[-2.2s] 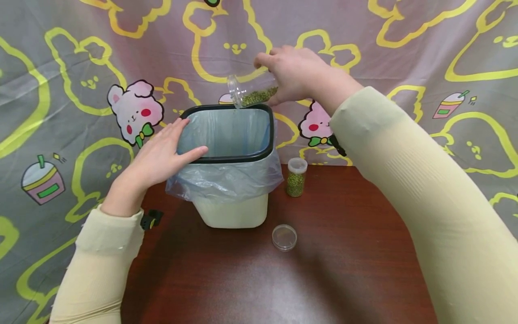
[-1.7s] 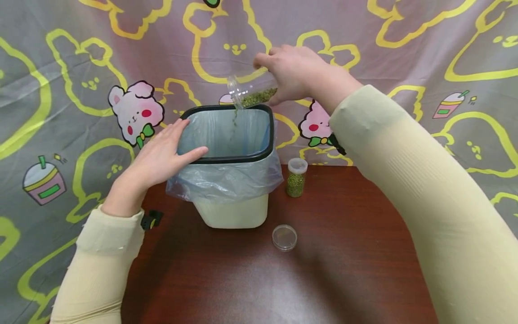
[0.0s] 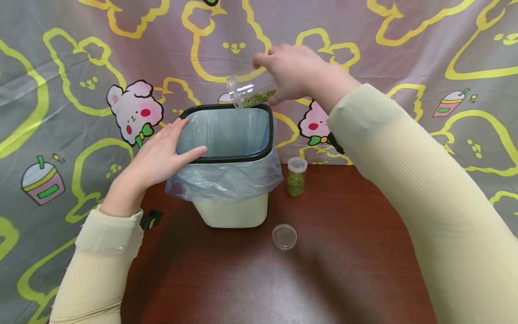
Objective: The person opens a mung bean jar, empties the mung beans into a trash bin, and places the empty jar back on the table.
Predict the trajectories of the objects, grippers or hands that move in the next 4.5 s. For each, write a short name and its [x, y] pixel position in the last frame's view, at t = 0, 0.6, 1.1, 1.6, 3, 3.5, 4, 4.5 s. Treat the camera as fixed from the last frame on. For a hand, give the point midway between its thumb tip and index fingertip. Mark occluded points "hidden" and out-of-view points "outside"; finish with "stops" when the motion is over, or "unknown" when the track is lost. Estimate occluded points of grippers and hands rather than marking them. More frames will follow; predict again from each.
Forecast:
right hand: [260, 85] [262, 86] [262, 86] [261, 86] [261, 79] [261, 80] [261, 75] [264, 71]

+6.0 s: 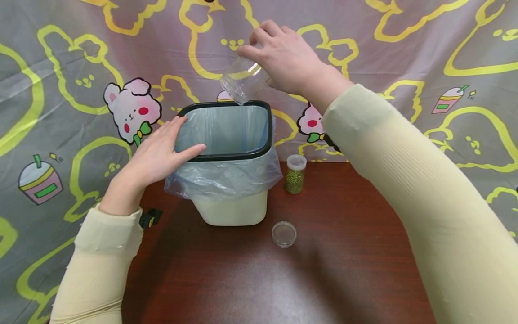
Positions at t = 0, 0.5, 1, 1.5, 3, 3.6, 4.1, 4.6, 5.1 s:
right hand: [255, 63] [257, 58] [254, 64] [252, 57] [257, 61] [253, 61] [250, 54] [249, 68] [249, 62]

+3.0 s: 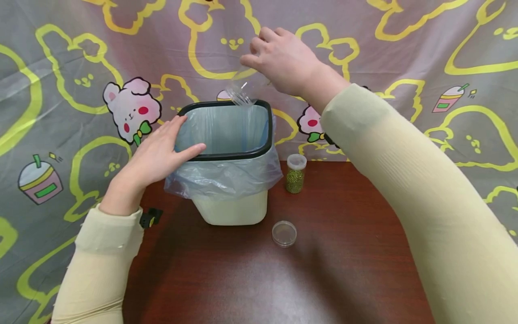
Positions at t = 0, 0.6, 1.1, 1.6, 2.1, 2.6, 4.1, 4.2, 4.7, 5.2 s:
clear open plastic jar: [248, 82] [245, 81] [239, 70] [245, 83] [244, 80] [244, 79] [251, 77] [254, 76] [280, 65] [319, 101]
right hand: [257, 60] [253, 59] [250, 53] [250, 67] [249, 61] [248, 61] [257, 53] [261, 55] [283, 72] [315, 104]

